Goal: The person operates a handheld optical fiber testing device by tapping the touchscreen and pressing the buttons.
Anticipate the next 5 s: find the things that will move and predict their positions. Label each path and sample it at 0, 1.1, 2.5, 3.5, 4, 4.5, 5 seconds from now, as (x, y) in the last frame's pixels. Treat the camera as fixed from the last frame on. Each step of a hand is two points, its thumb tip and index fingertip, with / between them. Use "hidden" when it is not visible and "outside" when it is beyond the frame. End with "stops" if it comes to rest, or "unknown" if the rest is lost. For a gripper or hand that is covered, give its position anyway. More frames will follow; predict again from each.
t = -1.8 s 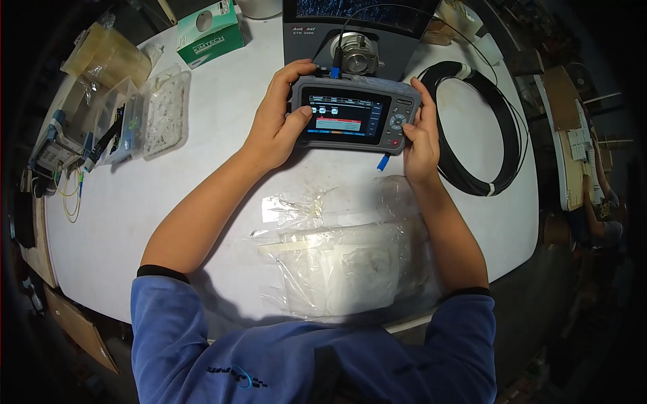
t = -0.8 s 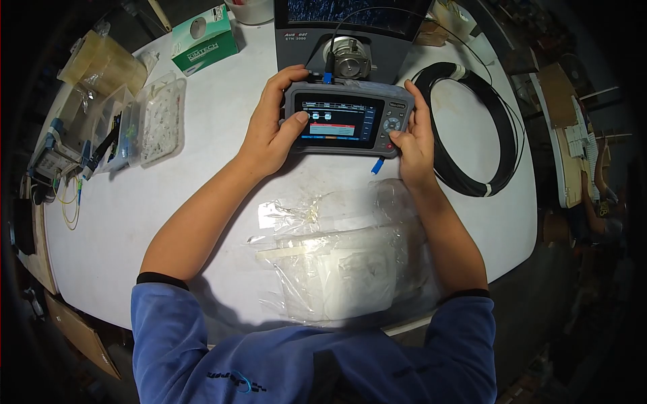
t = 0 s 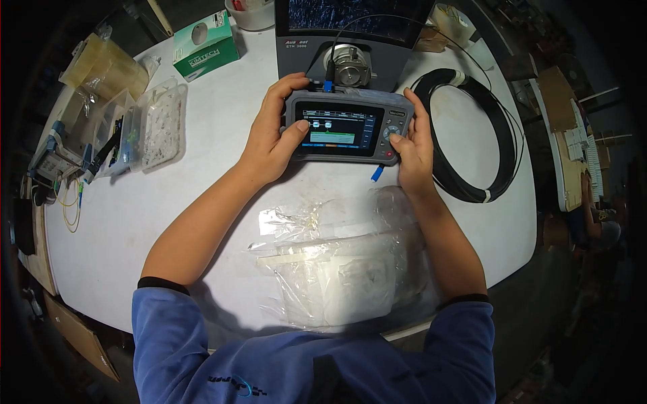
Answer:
right hand: (396, 139)/(404, 91) (388, 129)/(404, 91) (395, 142)/(405, 91) (397, 139)/(406, 90) (390, 131)/(404, 90) (371, 128)/(401, 91) (380, 128)/(400, 90)

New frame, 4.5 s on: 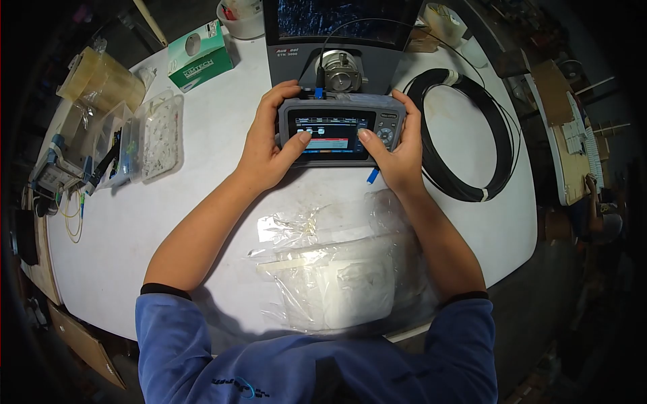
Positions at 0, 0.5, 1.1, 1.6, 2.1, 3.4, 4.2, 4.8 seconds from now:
left hand: (306, 134)/(296, 90) (305, 132)/(295, 90) (305, 133)/(296, 91) (302, 133)/(295, 90) (314, 154)/(285, 77) unknown
right hand: (364, 133)/(393, 94) (373, 132)/(392, 93) (388, 139)/(393, 93) (387, 139)/(394, 92) (379, 137)/(394, 94) (382, 130)/(389, 93) (388, 138)/(392, 94) (367, 127)/(391, 92)

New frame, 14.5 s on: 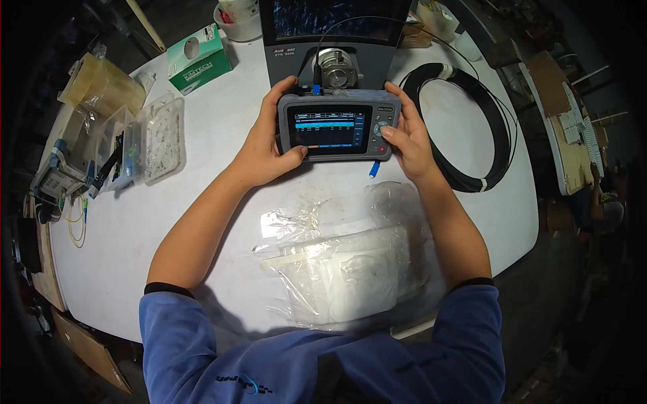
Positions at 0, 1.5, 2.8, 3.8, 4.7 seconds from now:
left hand: (298, 151)/(290, 78) (300, 135)/(295, 86) (300, 132)/(295, 87) (304, 122)/(296, 90) (301, 120)/(296, 90)
right hand: (383, 129)/(385, 86) (375, 116)/(384, 87) (391, 133)/(386, 84) stops

